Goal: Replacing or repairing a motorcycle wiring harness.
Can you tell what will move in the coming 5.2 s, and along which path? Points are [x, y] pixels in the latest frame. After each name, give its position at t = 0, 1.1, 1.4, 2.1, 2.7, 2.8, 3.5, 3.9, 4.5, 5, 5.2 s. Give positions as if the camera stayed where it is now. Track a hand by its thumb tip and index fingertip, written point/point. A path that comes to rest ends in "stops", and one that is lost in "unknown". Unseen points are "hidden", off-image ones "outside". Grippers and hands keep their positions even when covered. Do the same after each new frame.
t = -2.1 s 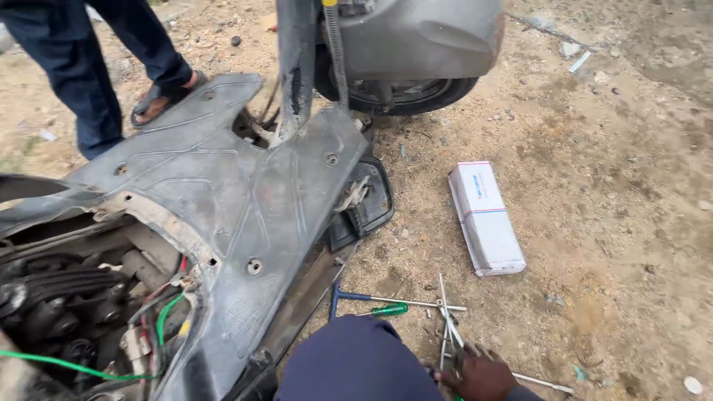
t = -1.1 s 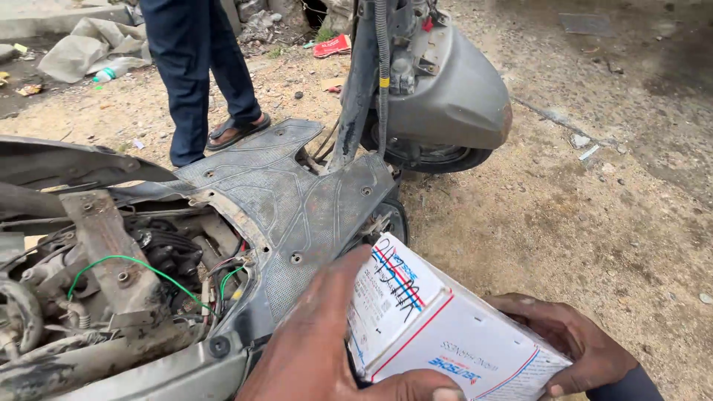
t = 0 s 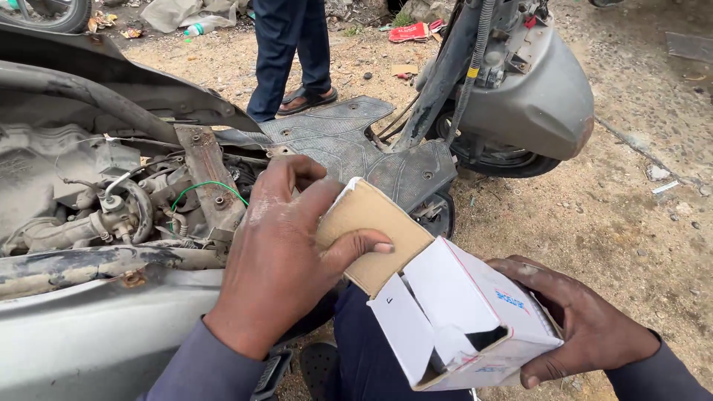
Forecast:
white cardboard box: [457, 312] [454, 312] [452, 315] [547, 359] [485, 400] stops
plastic packaging bag: hidden [419, 335] [422, 328] [389, 288] [361, 314] [398, 320] [433, 326] [426, 317] [430, 311] [428, 321] [410, 320]
black wiring harness: hidden hidden hidden hidden hidden [486, 363] [476, 340] [465, 316] [466, 312] [459, 312] [454, 307]
left hand: [388, 246]/[334, 187] [395, 353]/[404, 298] [393, 349]/[404, 303] [287, 268]/[296, 271] [235, 313]/[225, 302] [222, 301]/[209, 291] [307, 286]/[322, 300] [299, 302]/[313, 306] [305, 315]/[326, 312] [340, 351]/[302, 285] [298, 346]/[248, 342]
right hand: [526, 379]/[490, 270] [510, 380]/[471, 272] [503, 390]/[474, 275] outside/[551, 329] [461, 348]/[454, 267] [515, 347]/[478, 274] [569, 308]/[513, 310] [552, 282]/[517, 281] [546, 273]/[515, 268] [537, 261]/[508, 259] [536, 263]/[509, 263]

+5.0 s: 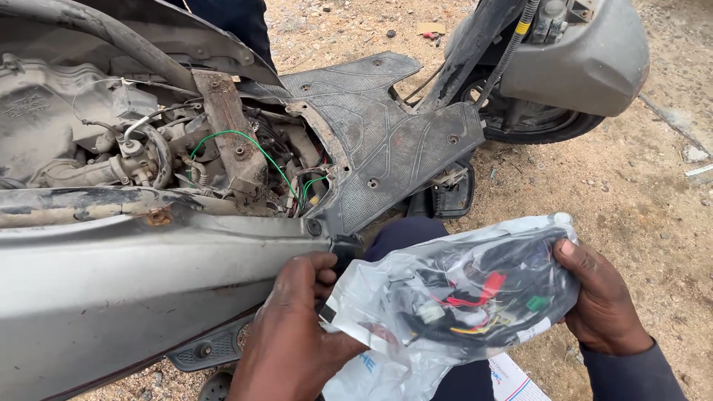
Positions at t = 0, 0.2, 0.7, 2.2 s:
plastic packaging bag: [451, 301] [434, 300] [407, 312] [595, 335]
black wiring harness: [485, 292] [480, 287] [456, 301] [396, 311]
left hand: [363, 330]/[322, 264] [320, 324]/[270, 321] [319, 383]/[330, 320] [324, 330]/[332, 288]
right hand: [566, 241]/[533, 239] [566, 243]/[534, 243] [543, 238]/[514, 239] unknown

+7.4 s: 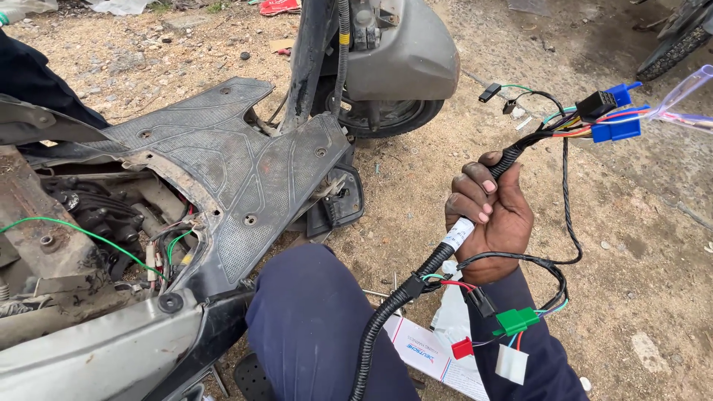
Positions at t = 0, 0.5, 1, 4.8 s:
black wiring harness: [446, 251] [409, 247] [406, 247] [452, 254]
right hand: [521, 164]/[495, 161] [505, 173]/[482, 177] [492, 188]/[467, 189] unknown

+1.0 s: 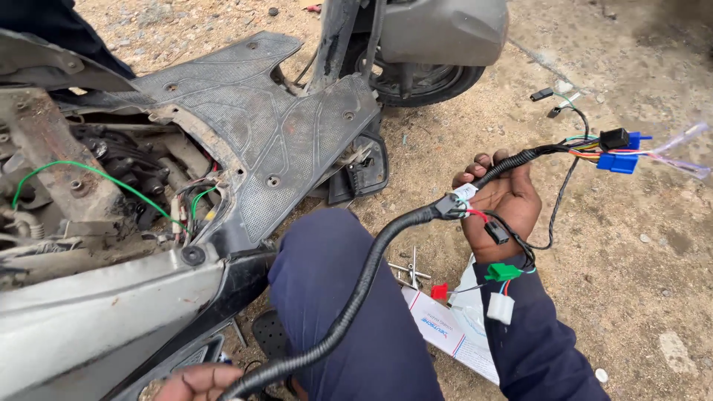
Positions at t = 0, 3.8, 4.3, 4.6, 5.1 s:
black wiring harness: [429, 214] [477, 223] [480, 286] [525, 270] [589, 235]
gray scooter floorboard panel: [258, 128] [258, 128] [258, 128] [258, 128] [327, 132]
left hand: [241, 378]/[230, 354] [345, 381]/[328, 363] [465, 348]/[438, 339] [531, 377]/[513, 357] [328, 221]/[303, 171]

